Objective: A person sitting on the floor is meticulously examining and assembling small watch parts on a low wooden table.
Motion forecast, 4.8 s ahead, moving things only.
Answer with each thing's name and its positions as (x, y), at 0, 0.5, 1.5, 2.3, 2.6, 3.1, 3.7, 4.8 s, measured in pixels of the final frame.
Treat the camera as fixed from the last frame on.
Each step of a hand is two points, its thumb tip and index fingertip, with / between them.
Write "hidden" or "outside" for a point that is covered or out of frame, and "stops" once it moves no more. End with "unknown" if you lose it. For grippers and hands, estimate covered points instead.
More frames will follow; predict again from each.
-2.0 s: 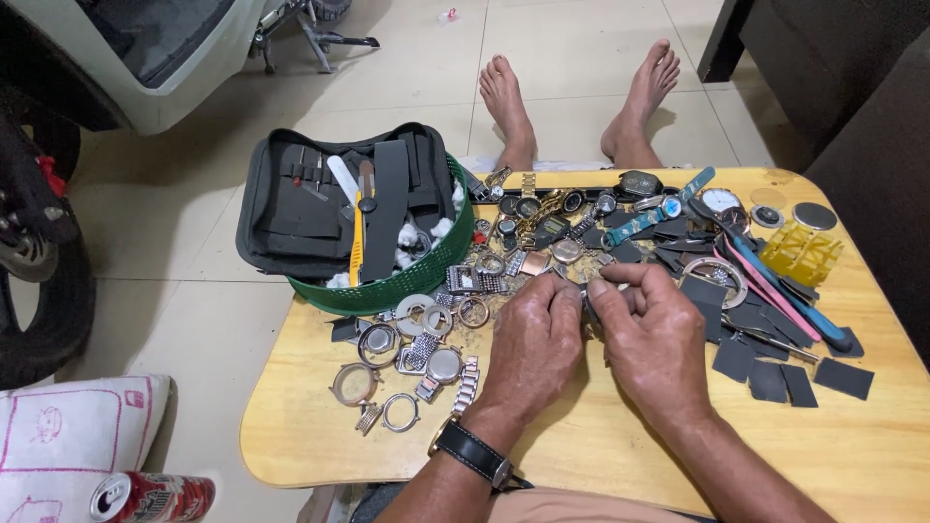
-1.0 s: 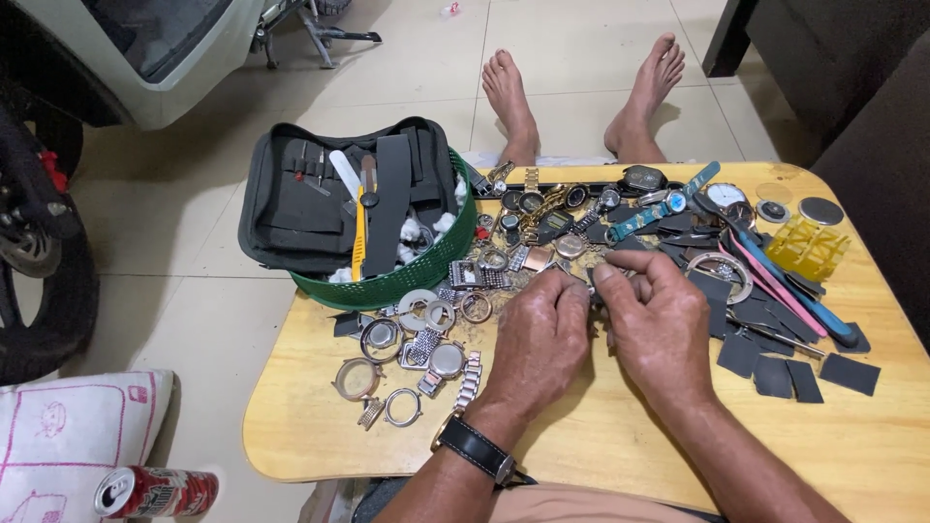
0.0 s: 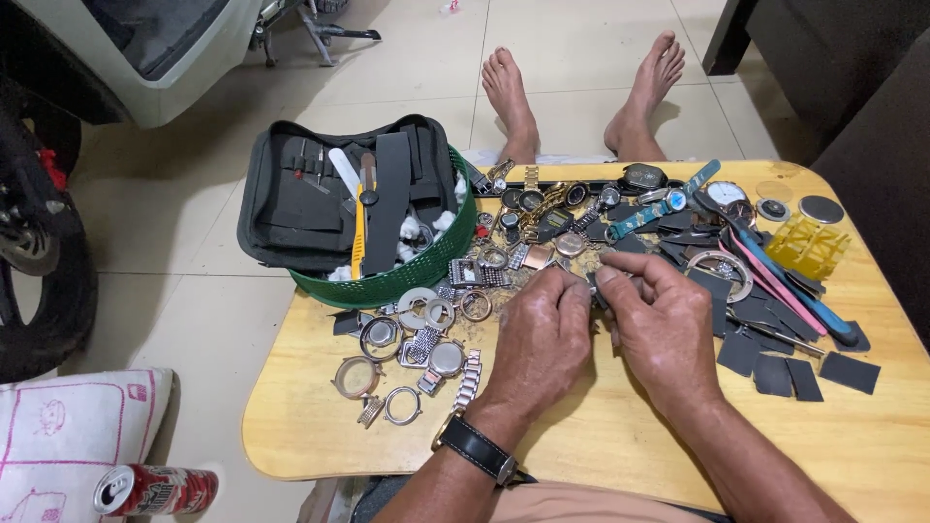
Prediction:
silver ring-shaped watch case: (593, 295) (587, 295) (592, 295) (589, 290) (586, 292) (583, 290) (566, 278) (591, 298)
left hand: (574, 289)/(592, 301) (567, 287)/(587, 293) (578, 288)/(595, 302) (574, 286)/(592, 296) (567, 283)/(587, 295) (566, 275)/(585, 295) (549, 261)/(572, 276) (563, 273)/(574, 287)
right hand: (608, 276)/(603, 261) (603, 278)/(601, 263) (617, 263)/(622, 251) (610, 270)/(606, 256) (607, 274)/(603, 263) (626, 264)/(623, 250) (605, 280)/(610, 256) (608, 279)/(617, 254)

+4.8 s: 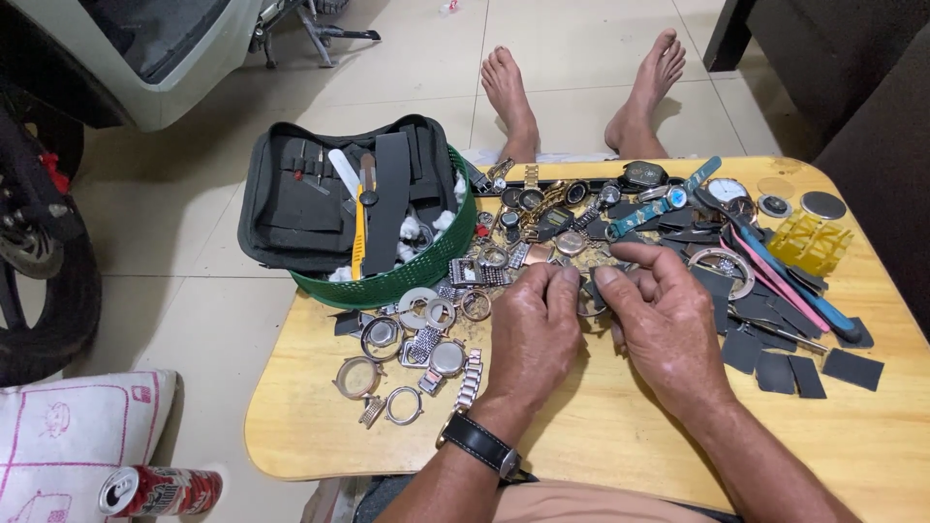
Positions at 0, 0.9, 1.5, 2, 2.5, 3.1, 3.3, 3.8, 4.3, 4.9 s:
left hand: (562, 273)/(573, 287) (574, 275)/(589, 292) (564, 273)/(579, 282) (576, 278)/(592, 286) (566, 278)/(580, 269) (575, 280)/(587, 270) (573, 278)/(585, 271) (569, 278)/(579, 276) (567, 280)/(582, 282) (568, 276)/(576, 263)

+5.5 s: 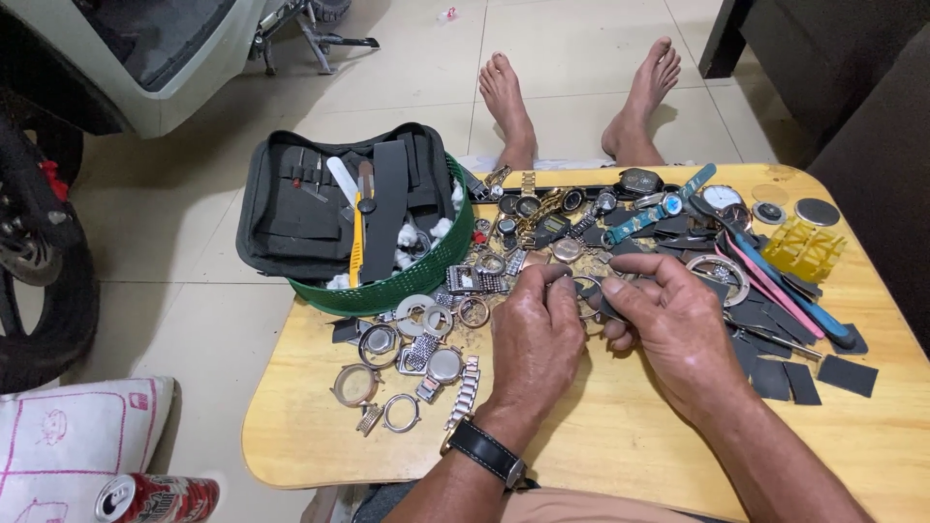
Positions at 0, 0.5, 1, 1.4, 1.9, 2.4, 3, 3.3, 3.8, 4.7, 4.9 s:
left hand: (561, 284)/(569, 273) (574, 288)/(581, 279) (565, 282)/(572, 271) (560, 282)/(569, 273) (569, 286)/(575, 275) (567, 284)/(577, 276) (573, 283)/(577, 284) (575, 283)/(582, 290) (565, 278)/(577, 278) (573, 282)/(583, 281) (581, 286)/(592, 288)

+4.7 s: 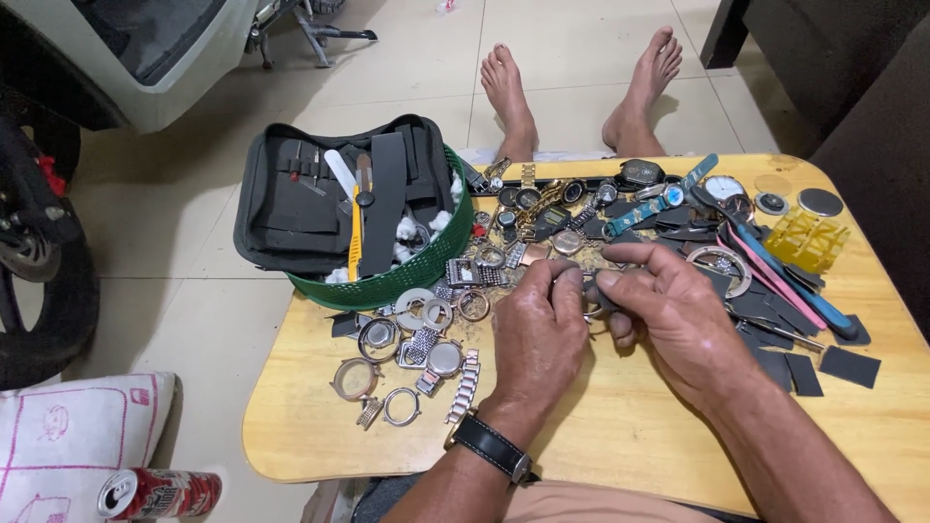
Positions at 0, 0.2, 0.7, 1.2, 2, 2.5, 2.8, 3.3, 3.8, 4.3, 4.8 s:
left hand: (573, 275)/(583, 274) (581, 279)/(592, 280) (567, 272)/(576, 269) (576, 279)/(584, 268) (576, 274)/(582, 280) (577, 280)/(585, 288) (578, 282)/(584, 285) (581, 279)/(585, 281) (580, 283)/(583, 294) (582, 281)/(586, 284) (582, 282)/(588, 288)
right hand: (602, 276)/(609, 252) (612, 264)/(615, 248) (608, 278)/(614, 254) (617, 261)/(624, 246) (615, 274)/(611, 248) (619, 279)/(616, 251) (621, 274)/(621, 256) (622, 272)/(625, 253) (622, 273)/(620, 257) (619, 275)/(624, 259) (625, 276)/(629, 251)

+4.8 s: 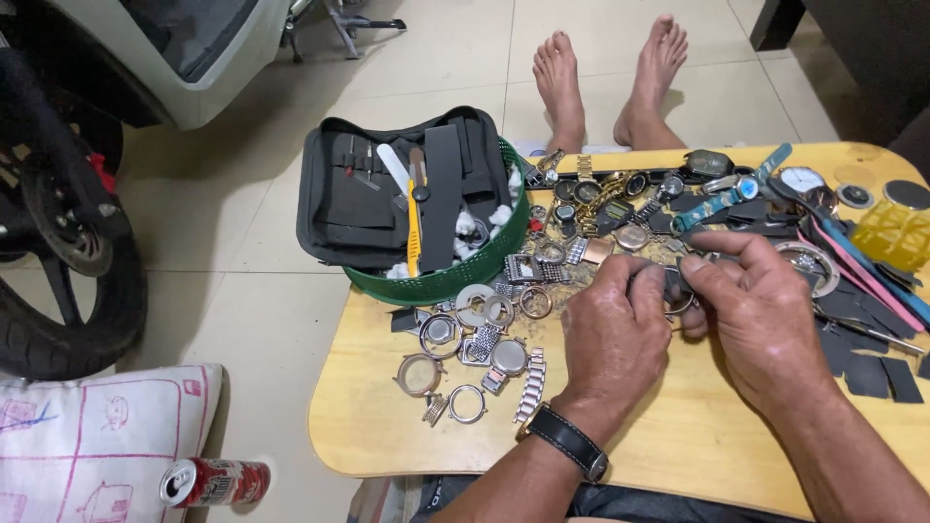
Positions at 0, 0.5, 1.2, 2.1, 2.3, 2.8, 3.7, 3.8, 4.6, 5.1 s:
left hand: (651, 273)/(655, 279) (641, 275)/(648, 266) (648, 276)/(651, 272) (649, 274)/(653, 264) (642, 275)/(642, 262) (649, 280)/(654, 273) (640, 272)/(649, 260) (635, 266)/(638, 252) (641, 281)/(654, 266) (641, 281)/(659, 271)
right hand: (693, 267)/(694, 240) (687, 271)/(679, 245) (685, 266)/(683, 247) (675, 258)/(681, 243) (671, 260)/(678, 240) (671, 259)/(676, 245) (663, 260)/(665, 246) (667, 263)/(671, 243) stops

